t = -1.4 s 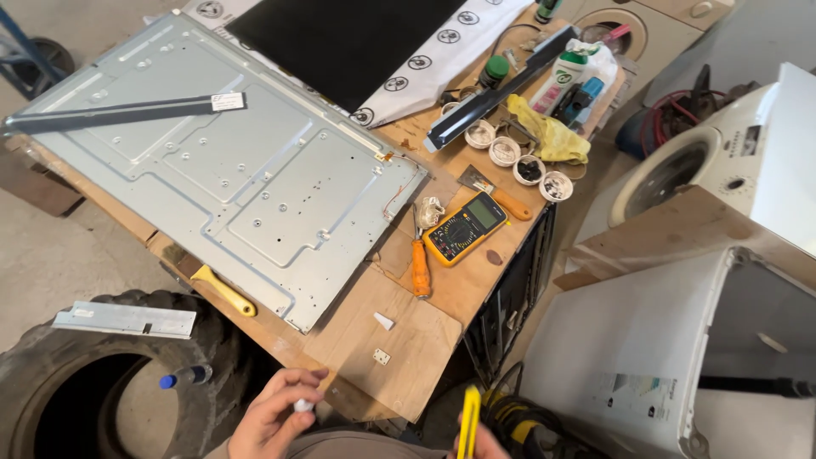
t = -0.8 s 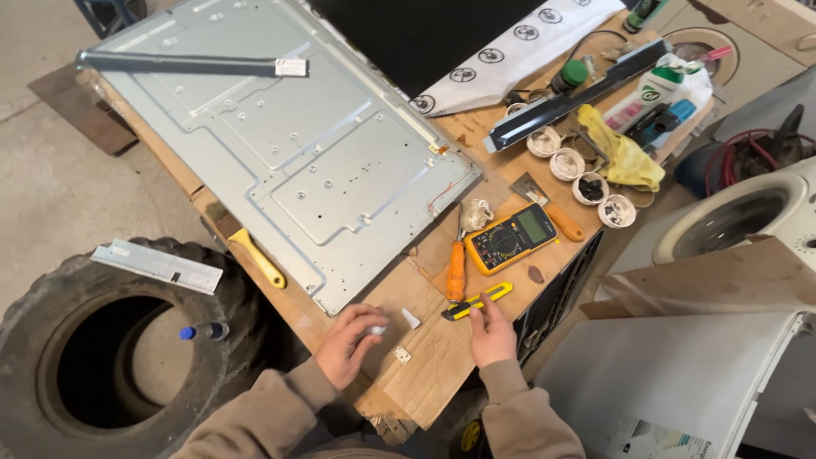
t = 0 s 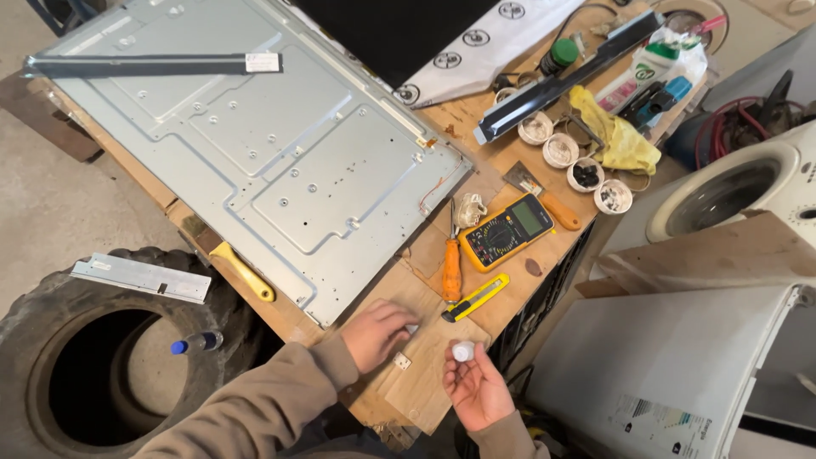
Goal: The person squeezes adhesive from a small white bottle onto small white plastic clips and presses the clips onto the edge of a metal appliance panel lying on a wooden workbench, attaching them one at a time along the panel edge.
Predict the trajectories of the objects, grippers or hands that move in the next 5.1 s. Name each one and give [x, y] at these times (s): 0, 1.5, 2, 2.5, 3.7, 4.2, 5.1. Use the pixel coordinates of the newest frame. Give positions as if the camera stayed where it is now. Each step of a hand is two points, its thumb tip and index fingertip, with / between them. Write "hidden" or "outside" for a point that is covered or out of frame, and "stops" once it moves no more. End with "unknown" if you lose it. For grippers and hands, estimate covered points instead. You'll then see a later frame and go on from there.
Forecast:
small white glue bottle: [463, 351] [458, 351] [457, 355] [474, 359] [501, 400] [504, 403] [511, 402]
small square white plastic clip: [402, 361] [402, 361] [396, 354] [399, 364] [390, 437] [382, 448] [379, 453]
left hand: [409, 343]/[418, 320] [408, 394]/[409, 367] [384, 365]/[395, 347] [385, 374]/[392, 350] [357, 444]/[371, 416] outside/[365, 432] outside/[361, 441]
right hand: [480, 344]/[455, 342] [469, 356]/[465, 334] [464, 361]/[467, 337] [483, 369]/[490, 337] [505, 417]/[536, 365] [504, 417]/[541, 365] [506, 413]/[552, 362]

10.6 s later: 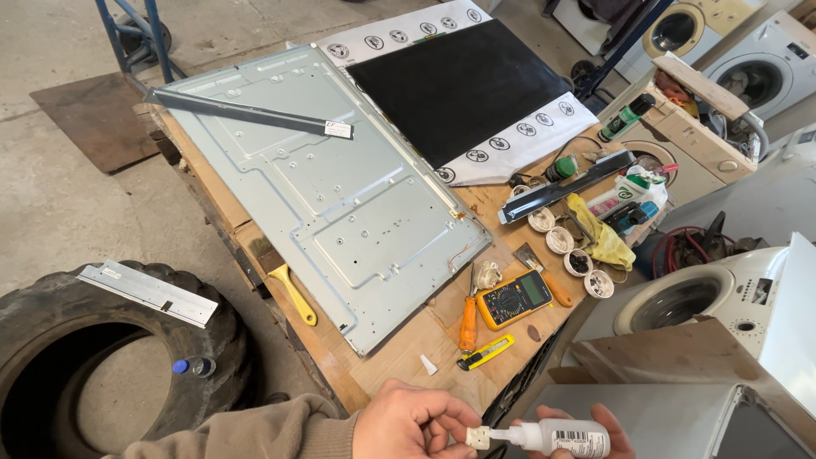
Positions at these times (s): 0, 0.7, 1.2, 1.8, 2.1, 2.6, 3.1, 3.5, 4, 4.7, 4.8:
small white glue bottle: [561, 437] [556, 433] [543, 423] [549, 424] [535, 414] [479, 403] [489, 393] [495, 398] [501, 396] [528, 438] [527, 439]
small square white plastic clip: [478, 437] [472, 438] [469, 433] [467, 425] [465, 421] [418, 408] [429, 420] [432, 421] [433, 404] [462, 414] [461, 419]
left hand: [465, 450]/[469, 429] [456, 442]/[470, 419] [453, 443]/[461, 408] [452, 439]/[459, 408] [450, 436]/[456, 407] [407, 419]/[410, 399] [418, 432]/[423, 409] [419, 433]/[422, 409] [423, 418]/[426, 396] [448, 426]/[452, 401] [446, 429]/[450, 405]
right hand: [594, 414]/[548, 410] [570, 445]/[581, 404] [556, 433]/[564, 392] [584, 398]/[529, 399] [546, 426]/[540, 405] [480, 409]/[479, 388] [485, 402]/[496, 385] [489, 405]/[502, 389] [494, 405]/[508, 385] [554, 451]/[556, 423] [563, 428]/[543, 423]

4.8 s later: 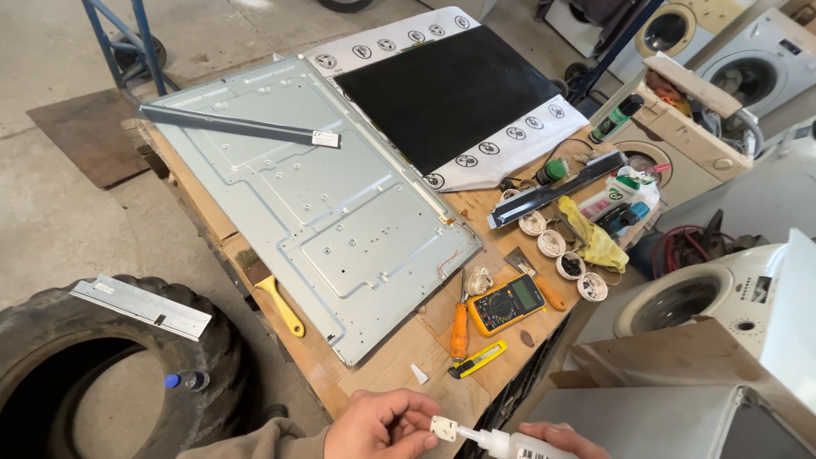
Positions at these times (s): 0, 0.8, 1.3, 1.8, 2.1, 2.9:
small white glue bottle: [520, 448] [500, 445] [499, 443] [532, 439] [495, 419] [493, 437]
small square white plastic clip: [444, 428] [421, 434] [420, 433] [422, 426] [417, 408] [410, 386]
left hand: [428, 439]/[433, 414] [404, 445]/[410, 421] [404, 445]/[409, 421] [406, 438]/[410, 415] [406, 418]/[408, 398] [402, 394]/[411, 374]
right hand: [556, 435]/[537, 430] [531, 445]/[516, 426] [533, 445]/[520, 426] [559, 430]/[535, 419] [484, 424]/[498, 408] [485, 445]/[495, 427]

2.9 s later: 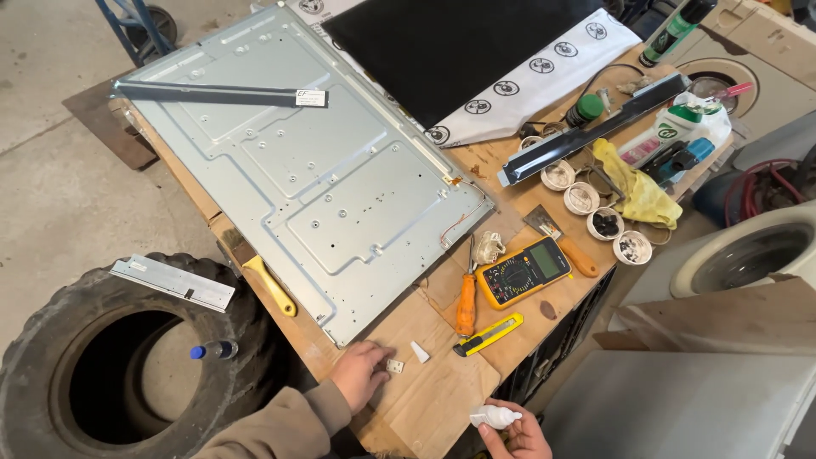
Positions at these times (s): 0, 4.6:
small white glue bottle: [495, 416] [520, 348]
left hand: [386, 374]/[395, 353] [391, 406]/[394, 381]
right hand: [485, 424]/[498, 405] [429, 405]/[429, 399]

